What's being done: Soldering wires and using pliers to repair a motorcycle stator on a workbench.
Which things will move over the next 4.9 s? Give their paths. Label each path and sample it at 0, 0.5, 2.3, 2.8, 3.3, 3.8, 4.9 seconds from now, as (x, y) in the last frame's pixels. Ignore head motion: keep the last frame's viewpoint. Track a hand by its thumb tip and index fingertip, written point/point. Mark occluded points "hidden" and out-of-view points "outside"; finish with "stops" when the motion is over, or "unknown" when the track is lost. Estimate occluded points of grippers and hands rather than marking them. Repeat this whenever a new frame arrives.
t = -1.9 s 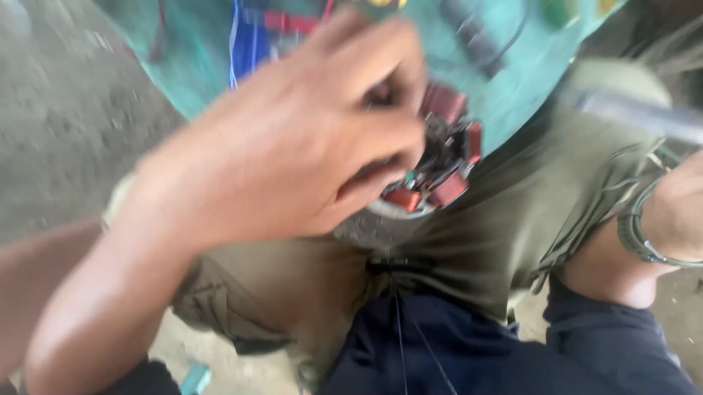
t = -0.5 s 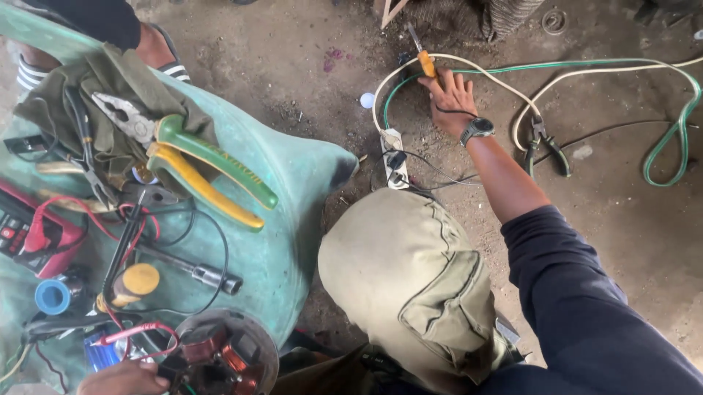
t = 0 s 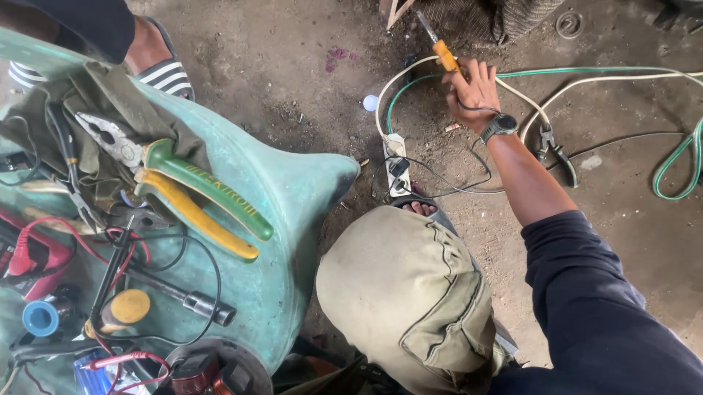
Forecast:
yellow-handled soldering iron: (444, 54) (416, 22) outside hidden hidden hidden hidden
needle-nose pliers with dark handles: hidden hidden hidden hidden (352, 130) outside outside
right hand: (456, 92)/(449, 76) (430, 39)/(436, 23) unknown

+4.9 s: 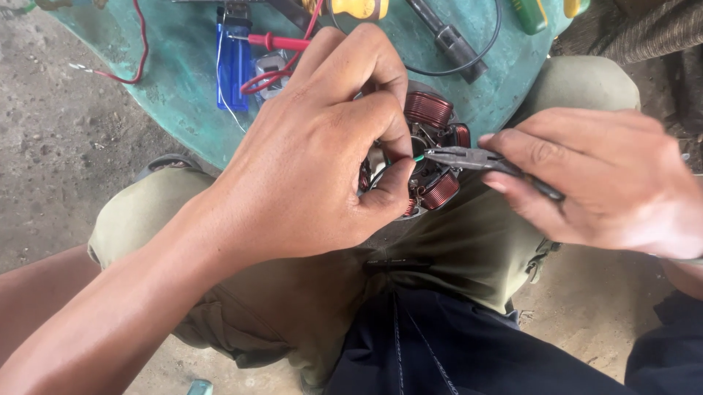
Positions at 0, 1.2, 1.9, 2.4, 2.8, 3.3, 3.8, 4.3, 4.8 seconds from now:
needle-nose pliers with dark handles: (491, 162) (506, 142) (503, 146) (504, 145) (510, 148) (514, 156) (511, 160) (505, 163) (505, 155)
left hand: (398, 153)/(385, 155) (404, 139)/(378, 158) stops
right hand: (491, 179)/(492, 143) (517, 128)/(516, 86) (520, 139)/(524, 91) (521, 116)/(520, 78) (597, 122)/(606, 86) (572, 161)/(578, 137) (578, 162)/(583, 138) (647, 129)/(645, 110) (643, 117)/(630, 111)

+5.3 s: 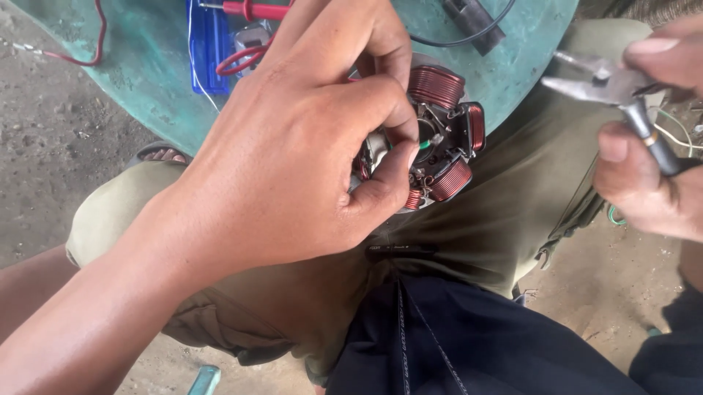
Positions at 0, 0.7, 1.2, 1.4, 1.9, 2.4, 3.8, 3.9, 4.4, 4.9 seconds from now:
needle-nose pliers with dark handles: (506, 134) (494, 138) (508, 136) (520, 161) (508, 146) (515, 175) (510, 162) (508, 157) (503, 152) (498, 160)
thin green wire: (424, 145) (420, 135) (418, 135) (424, 132) (423, 133) (423, 146) (426, 163) (426, 160) (423, 150) (425, 151)
left hand: (405, 139)/(382, 146) (416, 133)/(409, 137) (410, 130)/(405, 135) (414, 134)/(403, 139) (412, 137)/(391, 141) (406, 139)/(388, 147) (412, 140)/(387, 165) (408, 138)/(385, 166) (396, 143)/(377, 168) (403, 145)/(384, 164)

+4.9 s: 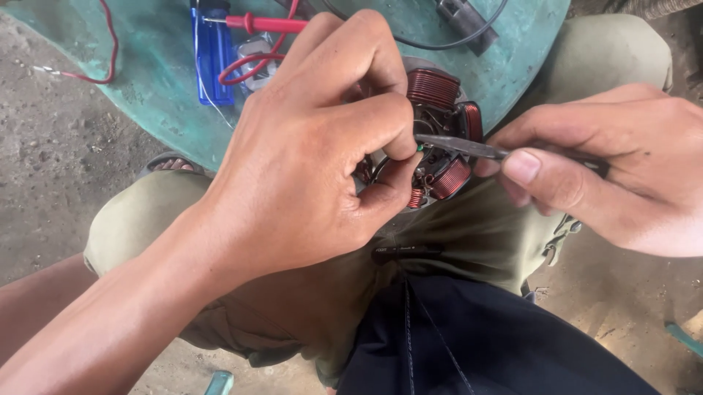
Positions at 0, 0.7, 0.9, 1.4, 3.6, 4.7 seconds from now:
needle-nose pliers with dark handles: (494, 154) (527, 76) (560, 106) (527, 136) (478, 153) outside
thin green wire: (420, 147) (423, 149) (424, 151) (430, 153) (437, 158) (444, 162)
left hand: (399, 142)/(380, 160) (405, 144)/(378, 163) (404, 140)/(380, 163) (415, 136)/(380, 164) (430, 139)/(385, 164) (434, 160)/(407, 169)
right hand: (511, 161)/(479, 172) (539, 158)/(530, 88) (501, 174)/(572, 148) (501, 156)/(547, 104) (544, 170)/(567, 170) outside

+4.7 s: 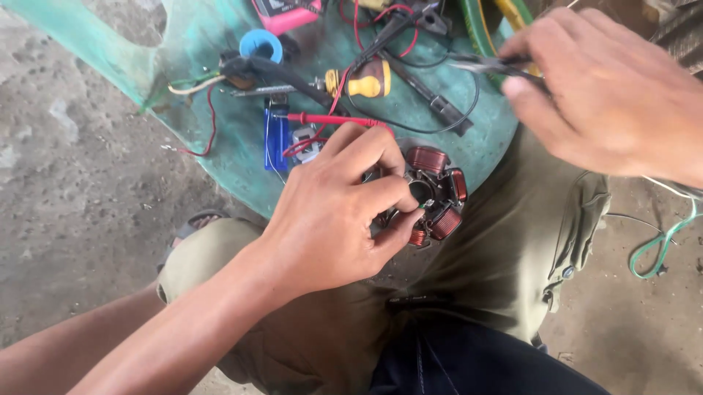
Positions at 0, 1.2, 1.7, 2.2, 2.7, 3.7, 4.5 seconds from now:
needle-nose pliers with dark handles: (505, 67) (471, 95) stops
black and green diagonal cutters: hidden (602, 215) (573, 204) (573, 206) (573, 212) (494, 211) (494, 215)
left hand: (416, 205)/(397, 210) (408, 213)/(415, 208) (416, 200)/(418, 198) (409, 199)/(408, 203) (405, 190)/(404, 203) (388, 192)/(383, 212) (391, 192)/(375, 217)
right hand: (512, 92)/(515, 65) (627, 155)/(626, 158) (572, 207)/(581, 223) (586, 199)/(580, 202) (592, 233)/(579, 211) (548, 220)/(515, 230) (551, 235)/(508, 240)

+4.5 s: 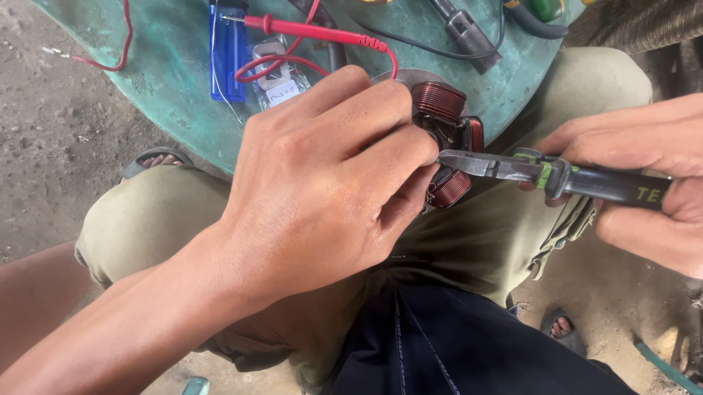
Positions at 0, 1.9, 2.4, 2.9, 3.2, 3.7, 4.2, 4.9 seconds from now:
black and green diagonal cutters: (549, 176) (560, 133) (557, 161) (552, 191) (559, 165) (559, 166) (562, 167) (636, 76)
thin green wire: hidden (432, 145) (430, 147) (432, 165) (433, 168) hidden hidden (438, 160)
left hand: (423, 135)/(398, 171) (415, 130)/(392, 154) (405, 144)/(399, 150) (402, 152)/(390, 173) (389, 142)/(379, 180) (400, 145)/(381, 182) (398, 135)/(378, 190) (416, 145)/(399, 163)
right hand: (609, 204)/(554, 207) (624, 139)/(599, 98) unknown

